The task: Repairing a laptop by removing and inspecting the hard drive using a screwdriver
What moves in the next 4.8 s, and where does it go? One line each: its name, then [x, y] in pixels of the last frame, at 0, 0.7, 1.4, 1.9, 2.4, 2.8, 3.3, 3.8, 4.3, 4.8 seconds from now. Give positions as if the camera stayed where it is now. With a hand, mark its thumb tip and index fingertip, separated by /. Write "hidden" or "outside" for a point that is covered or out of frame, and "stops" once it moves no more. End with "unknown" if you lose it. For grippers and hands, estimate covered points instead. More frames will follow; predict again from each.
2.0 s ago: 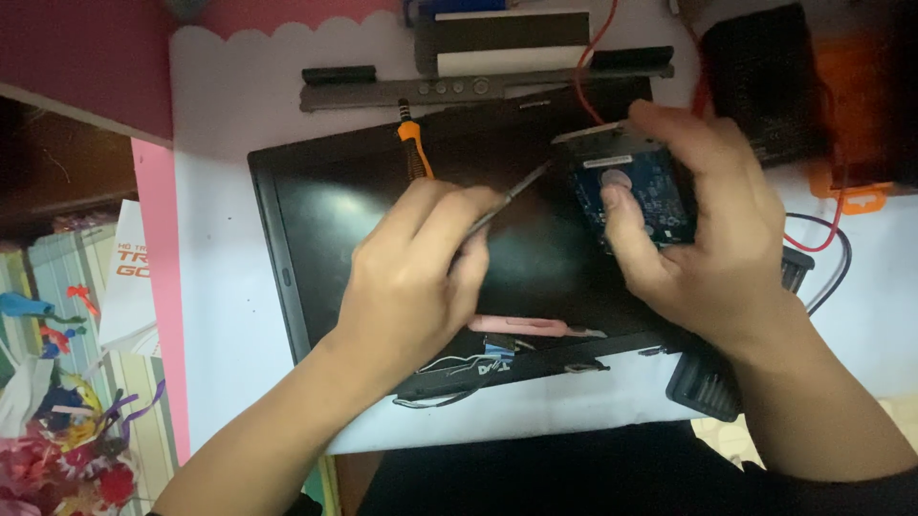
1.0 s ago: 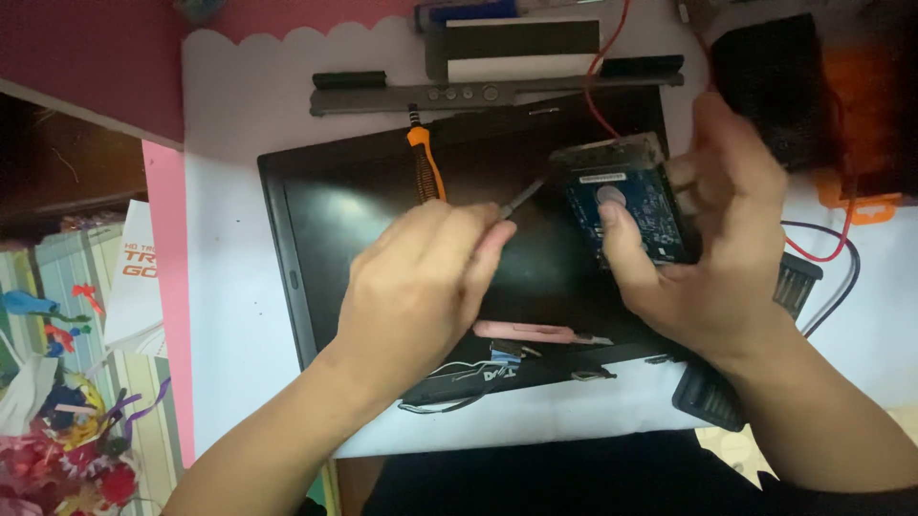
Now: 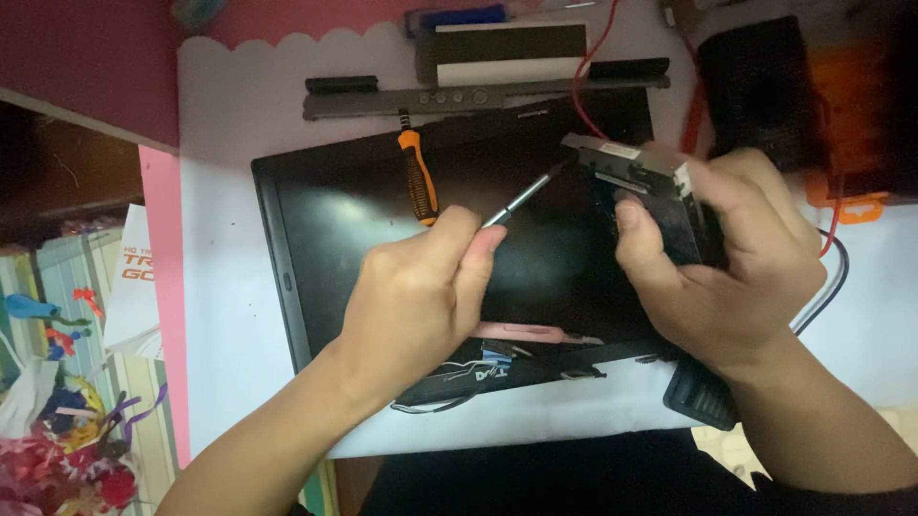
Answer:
silver precision screwdriver: [502, 215] [329, 92] [321, 98] [293, 104] [371, 125] [410, 146] [382, 162] [487, 280] [525, 311] [524, 339]
laptop hard drive with blue circuit board: [645, 198] [693, 164] [694, 172] [689, 176] [666, 183] [666, 183] [659, 188] [678, 182] [766, 147] [822, 125]
orange and black screwdriver handle: [416, 169] [416, 169] [416, 169] [444, 160] [442, 157] [439, 176] [416, 195] stops
pink craft knife: [529, 333] [529, 333] [529, 333] [529, 333] [529, 333] [529, 333] [529, 333] [521, 287] [462, 238] [462, 238]
display cable with blue connector: [496, 353] [496, 353] [496, 353] [496, 353] [496, 353] [496, 353] [496, 353] [509, 331] [515, 359] [515, 374]
left hand: [492, 242]/[462, 262] [325, 122]/[317, 178] [341, 118]/[355, 143] [349, 127]/[361, 118] [389, 158]/[351, 167] [400, 184]/[383, 165] [366, 203]/[347, 201] [476, 308]/[463, 291] [530, 334]/[507, 319] [517, 354]/[477, 355]
right hand: [627, 198]/[665, 161] [679, 168]/[761, 126] [680, 173]/[767, 122] [675, 177]/[743, 119] [658, 181]/[704, 132] [658, 177]/[715, 149] [652, 182]/[698, 139] [673, 177]/[731, 137] [759, 130]/[846, 91] [821, 86]/[916, 47]

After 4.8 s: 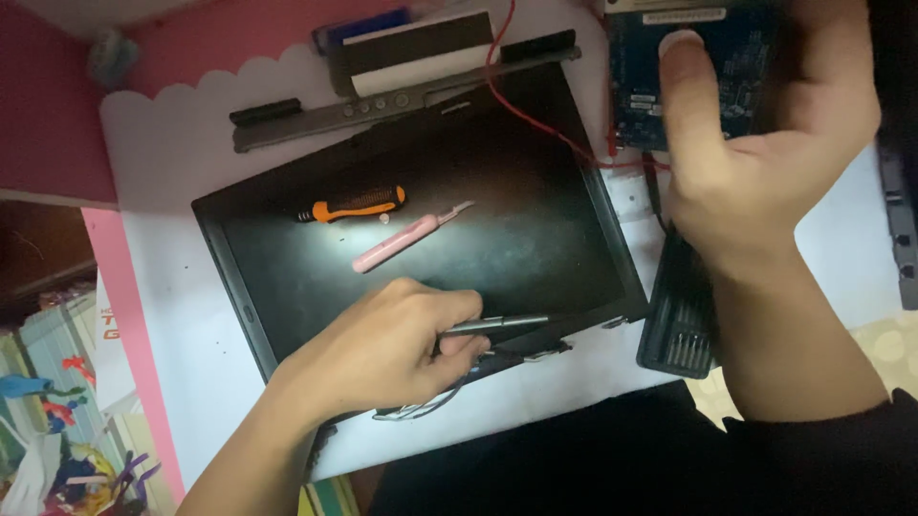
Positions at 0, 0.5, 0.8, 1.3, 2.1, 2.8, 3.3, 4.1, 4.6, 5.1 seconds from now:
silver precision screwdriver: [478, 327] [482, 333] [476, 315] [475, 274] [554, 354] [431, 315] [458, 321] [453, 248] [449, 252] [443, 253]
laptop hard drive with blue circuit board: [691, 69] [685, 88] [675, 91] [686, 85] [648, 108] [466, 299] [476, 295] [524, 217] [522, 215] [514, 215]
left hand: [475, 342]/[432, 351] [473, 350]/[430, 357] [477, 339]/[431, 344] [495, 293]/[438, 286] [503, 339]/[515, 348] [452, 271]/[458, 252] [440, 268]/[472, 253] [442, 259]/[448, 226] [442, 262]/[444, 229] [440, 264]/[442, 232]
right hand: [683, 32]/outside [678, 46]/[730, 11] [665, 56]/[721, 24] [686, 45]/outside [638, 78]/[689, 21] [486, 260]/[459, 252] [493, 266]/[483, 260] [542, 191]/[534, 185] [543, 190]/[535, 184] [535, 192]/[530, 181]

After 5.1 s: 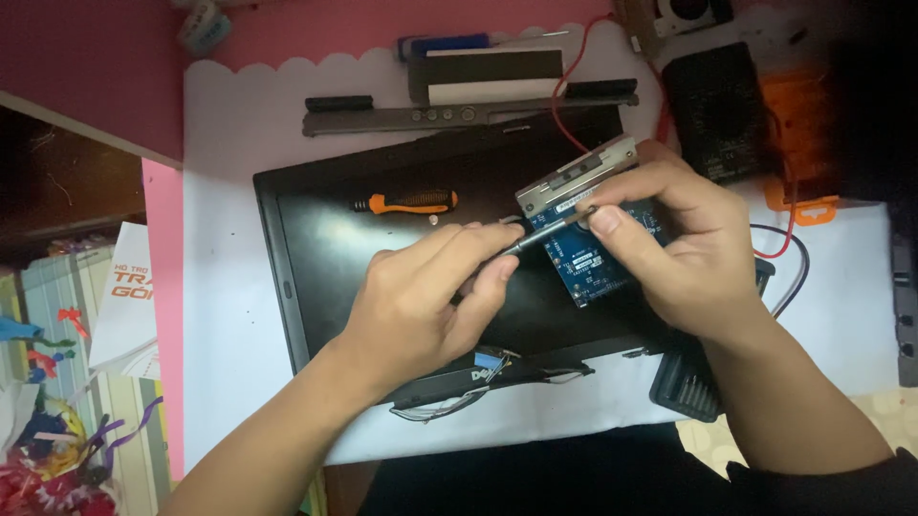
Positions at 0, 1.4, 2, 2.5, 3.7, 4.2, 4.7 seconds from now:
silver precision screwdriver: [509, 252] [468, 250] [438, 218] [456, 214] [493, 250] stops
laptop hard drive with blue circuit board: [591, 225] [599, 200] [555, 226] [562, 217] stops
left hand: [505, 262]/[512, 233] [474, 256]/[473, 243] [436, 227]/[450, 194] [450, 229]/[442, 212] [484, 258]/[490, 238] [486, 259]/[500, 247] [479, 251]/[490, 244]
right hand: [597, 212]/[592, 202] [609, 181]/[612, 152] [547, 258]/[548, 219] [534, 354]/[545, 350] [606, 217]/[611, 207] [603, 221]/[607, 218] [582, 242]/[607, 186]

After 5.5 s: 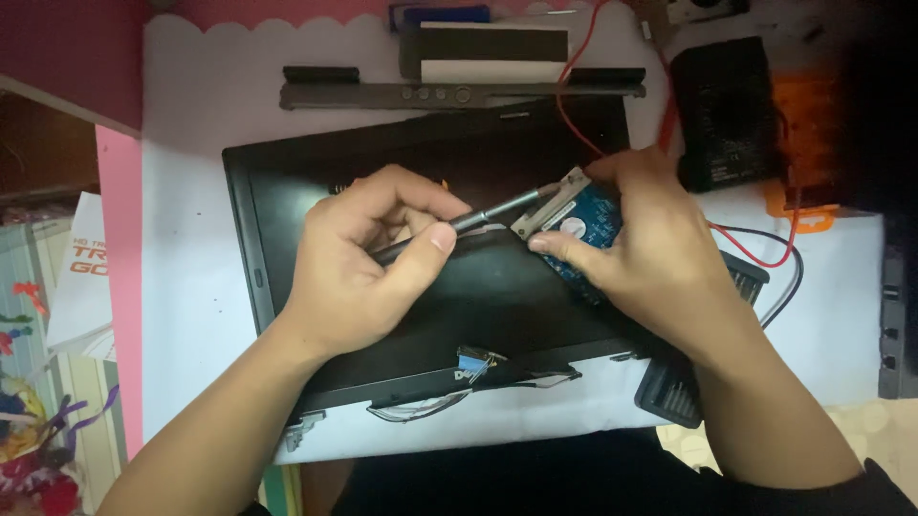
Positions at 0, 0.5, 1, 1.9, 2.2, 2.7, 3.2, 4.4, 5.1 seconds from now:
silver precision screwdriver: [462, 224] [475, 198] [487, 225] [496, 258] [495, 270] [493, 274] [495, 284] [524, 250] [499, 280]
laptop hard drive with blue circuit board: [577, 229] [608, 224] [612, 220] [592, 206] [586, 205] [582, 204] [587, 205] [583, 207] [582, 213]
tiny screw: [574, 181] [583, 163] hidden hidden hidden hidden hidden hidden hidden
left hand: [449, 229]/[457, 217] [464, 214]/[476, 189] [483, 232]/[487, 215] [492, 267]/[452, 286] [505, 281]/[465, 300] [504, 284]/[465, 295] [515, 314]/[522, 276] [483, 296]/[510, 251] [508, 300]/[467, 333]
right hand: [542, 246]/[595, 172] [575, 215]/[593, 201] [579, 205]/[596, 196] [570, 194]/[580, 206] [563, 205]/[585, 232] [571, 200]/[571, 218] [575, 203]/[578, 221] [564, 207]/[567, 221] [560, 215]/[564, 235]

